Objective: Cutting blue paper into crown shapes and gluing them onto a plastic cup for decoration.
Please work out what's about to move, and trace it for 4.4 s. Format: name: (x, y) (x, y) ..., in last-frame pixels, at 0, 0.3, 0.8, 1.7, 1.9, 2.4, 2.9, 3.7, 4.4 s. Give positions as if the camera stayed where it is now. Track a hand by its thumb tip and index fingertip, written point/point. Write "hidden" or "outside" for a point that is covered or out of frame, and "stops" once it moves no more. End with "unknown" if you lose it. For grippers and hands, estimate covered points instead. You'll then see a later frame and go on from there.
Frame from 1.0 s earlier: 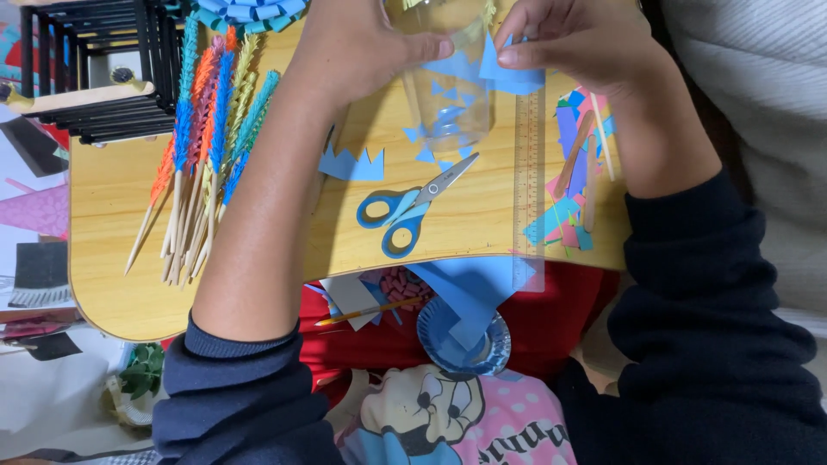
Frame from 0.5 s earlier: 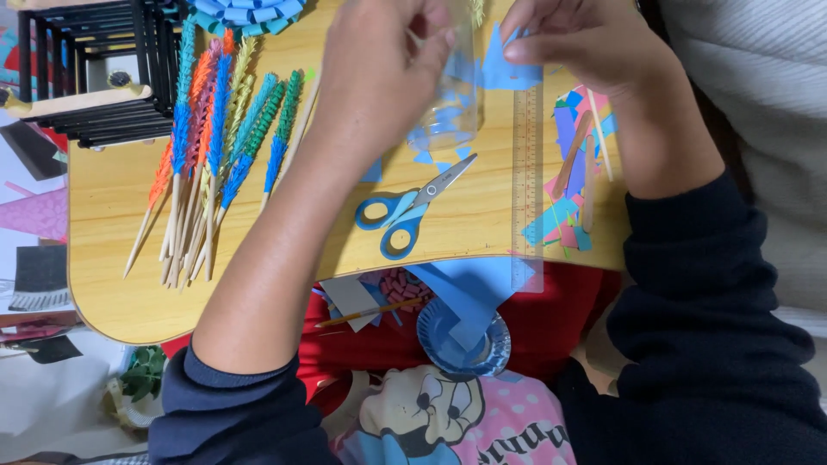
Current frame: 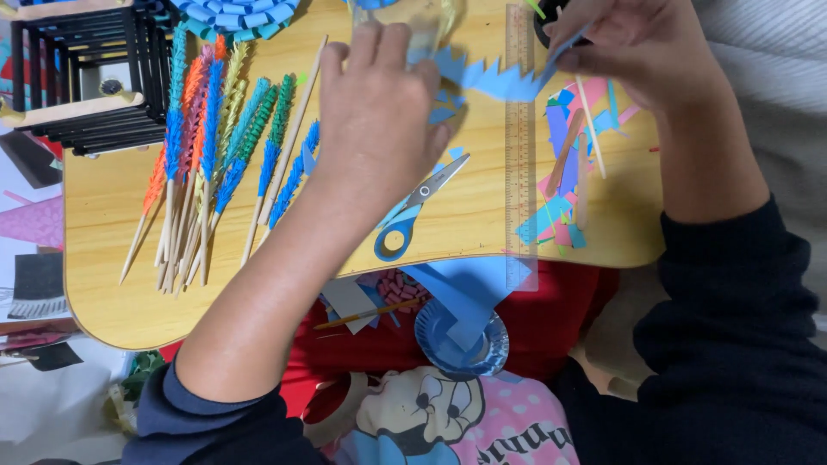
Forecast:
clear plastic cup with yellow fringe: (407, 32) (370, 60) stops
long blue zigzag paper strip: (498, 81) (509, 129) (526, 123) (560, 57) (572, 49) (494, 132) (496, 98) (502, 118) (502, 118)
white glue bottle with orange tip: hidden hidden hidden hidden hidden (500, 40) (472, 32) (476, 51) (475, 65)
left hand: (450, 125)/(424, 78) (479, 73)/(473, 46) (609, 2)/outside outside outside (515, 38)/(507, 20) (458, 22)/(422, 16) (465, 15)/(458, 10) (499, 57)/(482, 45)
right hand: (555, 63)/(555, 43) (550, 122)/(549, 121) (550, 138)/(555, 126) (599, 77)/(605, 70) (595, 91)/(595, 76) (524, 125)/(489, 120) (508, 110)/(497, 77) (503, 142)/(485, 87) (505, 145)/(483, 80)

